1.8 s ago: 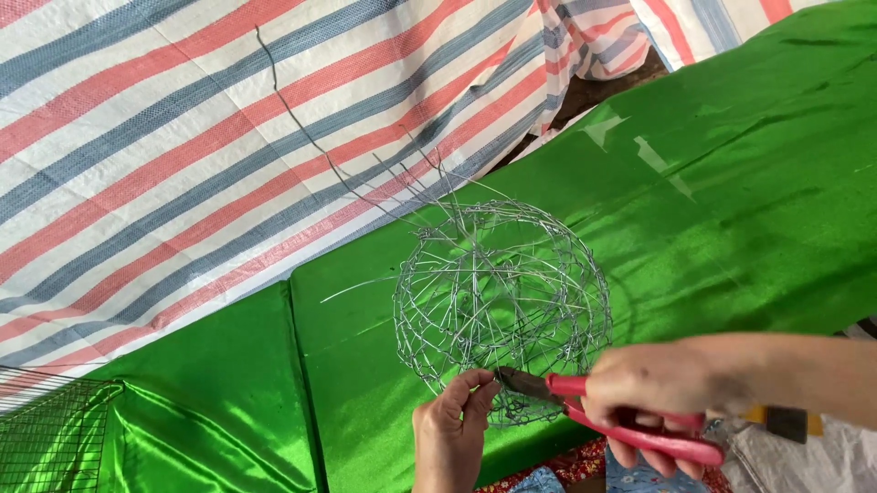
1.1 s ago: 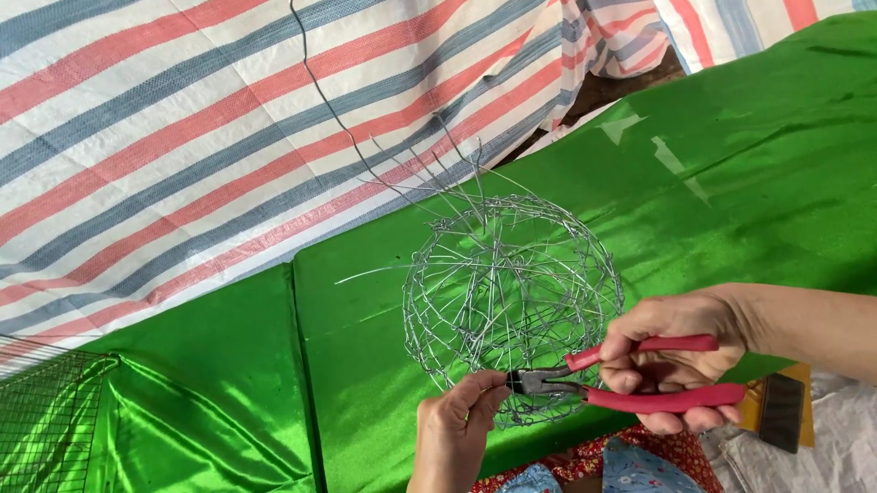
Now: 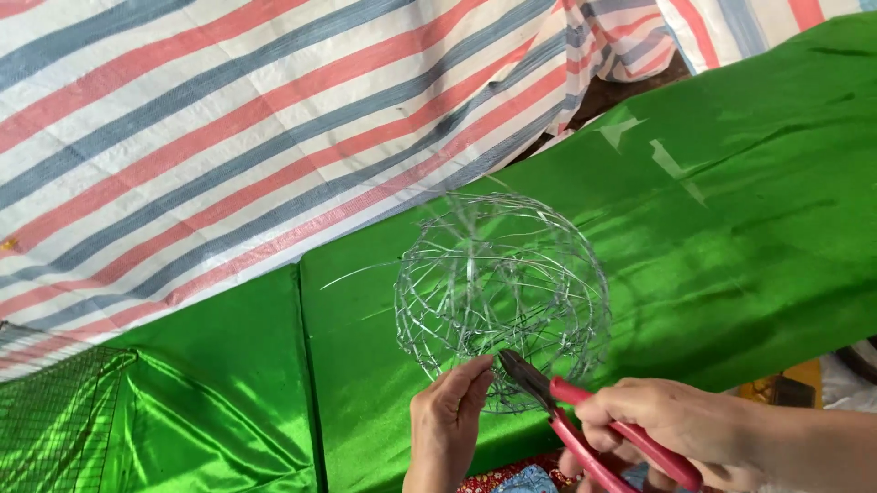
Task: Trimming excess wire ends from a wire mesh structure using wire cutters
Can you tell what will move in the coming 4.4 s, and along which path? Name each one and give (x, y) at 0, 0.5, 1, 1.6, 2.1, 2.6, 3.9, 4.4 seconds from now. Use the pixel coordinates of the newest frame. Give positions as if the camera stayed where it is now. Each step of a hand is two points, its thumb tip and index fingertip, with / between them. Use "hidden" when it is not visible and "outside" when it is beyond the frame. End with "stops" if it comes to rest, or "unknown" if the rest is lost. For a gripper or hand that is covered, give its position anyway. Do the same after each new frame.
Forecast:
round silver wire mesh cage: (500, 300) (498, 298) (508, 290) (505, 277) (510, 284) stops
red-handled wire cutters: (582, 419) (627, 419) (618, 401) (586, 416) (577, 381) (567, 383) (577, 386) (584, 387)
left hand: (487, 380)/(491, 358) (483, 387)/(467, 353) (497, 370)/(470, 338) (485, 332)/(461, 323) (498, 353)/(476, 344) (499, 358)/(478, 348) (506, 365)/(482, 352) (507, 365)/(484, 350)
right hand: (576, 412)/(620, 446) (646, 451)/(606, 453) (629, 435)/(596, 423) (596, 417)/(562, 429) (604, 407)/(576, 410) (594, 391)/(566, 400) (591, 378)/(600, 410) (594, 357)/(602, 414)

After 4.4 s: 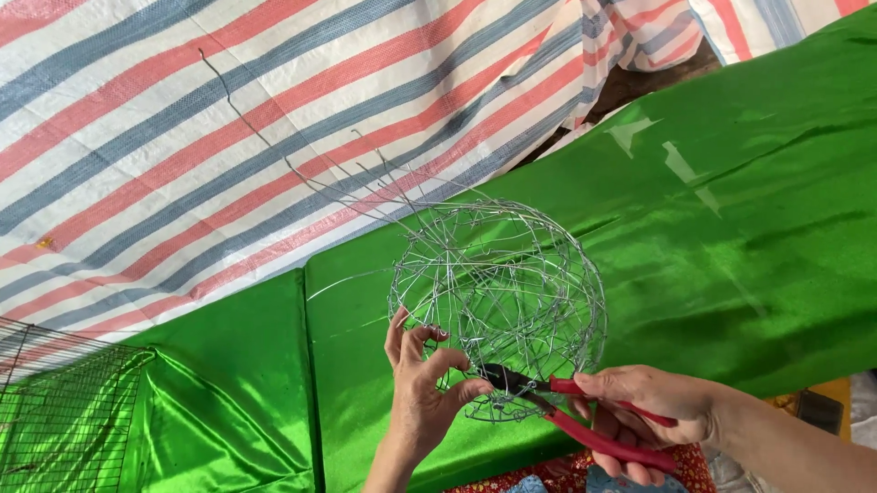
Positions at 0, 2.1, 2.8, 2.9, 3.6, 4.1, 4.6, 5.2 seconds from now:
round silver wire mesh cage: (497, 305) (471, 321) (488, 317) (489, 315) (388, 266) (441, 279) (437, 281) (434, 283)
red-handled wire cutters: (569, 408) (691, 383) (646, 297) (643, 296) (647, 290) (660, 298) stops
left hand: (485, 388)/(466, 369) (434, 395)/(385, 351) (429, 339)/(427, 348) (425, 328)/(423, 337) (332, 308)/(347, 309) (394, 317)/(404, 327) (397, 321)/(406, 331) (395, 322)/(403, 335)
right hand: (580, 378)/(586, 437) (730, 428)/(685, 375) (639, 316)/(651, 276) (638, 316)/(651, 281) (643, 313)/(652, 285) (518, 350)/(516, 337) (501, 349)/(500, 322) (530, 343)/(524, 322)

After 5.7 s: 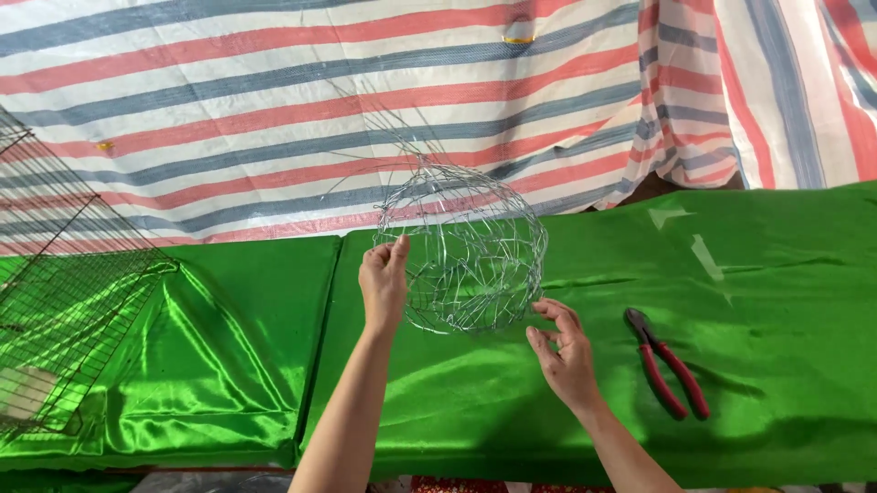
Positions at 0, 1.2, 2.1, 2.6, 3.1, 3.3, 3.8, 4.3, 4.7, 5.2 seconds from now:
round silver wire mesh cage: (460, 248) (438, 235) (447, 238) (443, 236) (452, 240) (454, 242) (460, 253) (463, 249) (470, 249) (480, 255)
left hand: (404, 237)/(397, 274) (369, 234)/(379, 254) (384, 233)/(381, 244) (379, 229)/(374, 240) (389, 235)/(399, 265) (395, 240)/(400, 275) (417, 247)/(419, 285) (422, 241)/(424, 277) (433, 245)/(431, 282) (454, 262)/(451, 296)
right hand: (531, 332)/(533, 310) (517, 356)/(514, 338) (499, 369)/(493, 356) (509, 369)/(501, 362) (507, 367)/(499, 357) (504, 364)/(499, 356) (501, 363)/(496, 359) (502, 364)/(497, 366) stops

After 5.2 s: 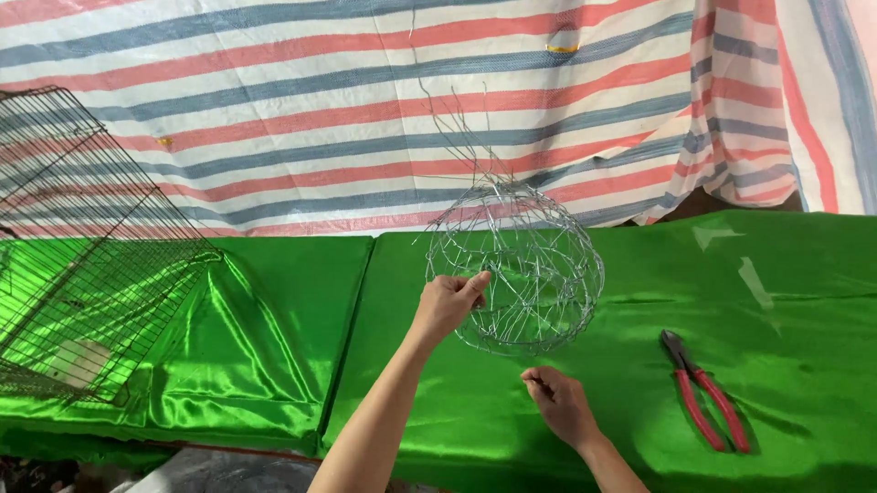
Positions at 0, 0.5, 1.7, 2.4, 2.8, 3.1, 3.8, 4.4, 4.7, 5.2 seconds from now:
round silver wire mesh cage: (514, 268) (519, 276) (519, 265) (516, 270) (515, 275) (513, 275) (523, 278) (523, 259) (527, 254) (520, 264)
left hand: (488, 276)/(482, 310) (468, 297)/(477, 300) (468, 352)/(468, 341) (535, 360)/(532, 333) (527, 361)/(523, 347) (522, 358)/(521, 355) (501, 342)/(492, 321) (500, 325)/(492, 299) (496, 321)/(494, 295) (486, 332)/(481, 310)

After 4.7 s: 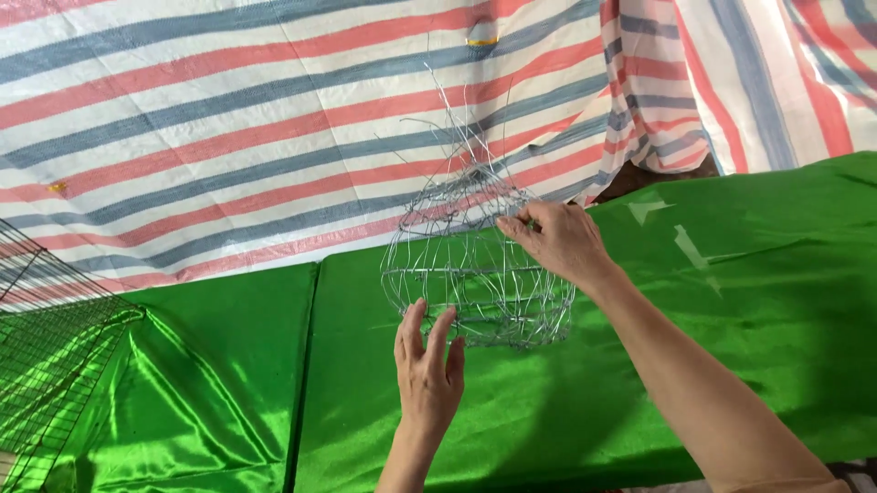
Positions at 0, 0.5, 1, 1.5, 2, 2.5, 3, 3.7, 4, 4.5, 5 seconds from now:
round silver wire mesh cage: (478, 260) (472, 272) (466, 280) (467, 288) (468, 293) (470, 299) (467, 305) (475, 306) (480, 304) (483, 300) (508, 263)
left hand: (457, 337)/(450, 311) (448, 351)/(439, 329) (440, 363)/(432, 347) (437, 367)/(428, 354) (443, 373)/(434, 362) (438, 374)/(438, 373) (441, 379)/(442, 374) (451, 382)/(450, 376) (459, 377)/(459, 368) (472, 373)/(468, 356) (451, 395)/(440, 369)
right hand: (502, 225)/(518, 233) (517, 245)/(505, 243) (513, 290)/(524, 251) (507, 312)/(514, 296) (509, 327)/(505, 301) (506, 341)/(510, 311) (488, 333)/(494, 308) (506, 331)/(508, 301) (518, 324)/(523, 289) (532, 302)/(537, 276) (581, 252)/(591, 246)

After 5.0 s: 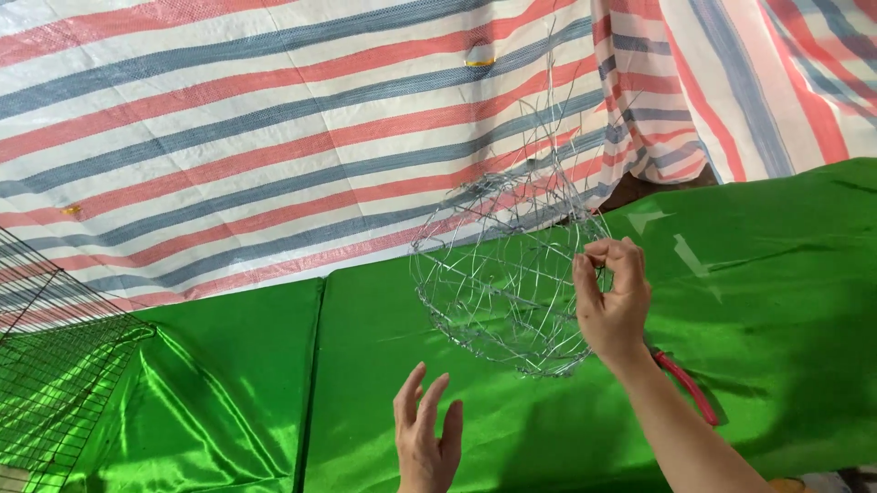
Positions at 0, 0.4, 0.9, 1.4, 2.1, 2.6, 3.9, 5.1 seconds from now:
round silver wire mesh cage: (510, 271) (499, 267) (446, 254) (428, 266) (468, 298) (473, 304) (467, 319) (473, 316)
left hand: (458, 404)/(446, 377) (480, 410)/(469, 381) (478, 443)/(467, 414) (487, 449)/(480, 423) (460, 421)/(454, 400) (466, 402)/(460, 385) (451, 270)/(368, 209) (436, 197)/(431, 169)
right hand: (580, 258)/(589, 253) (585, 232)/(592, 231) (538, 209)/(540, 199) (526, 226)/(528, 219) (539, 298)/(543, 302) (517, 340)/(516, 344) (456, 276)/(485, 216) (436, 272)/(464, 227)

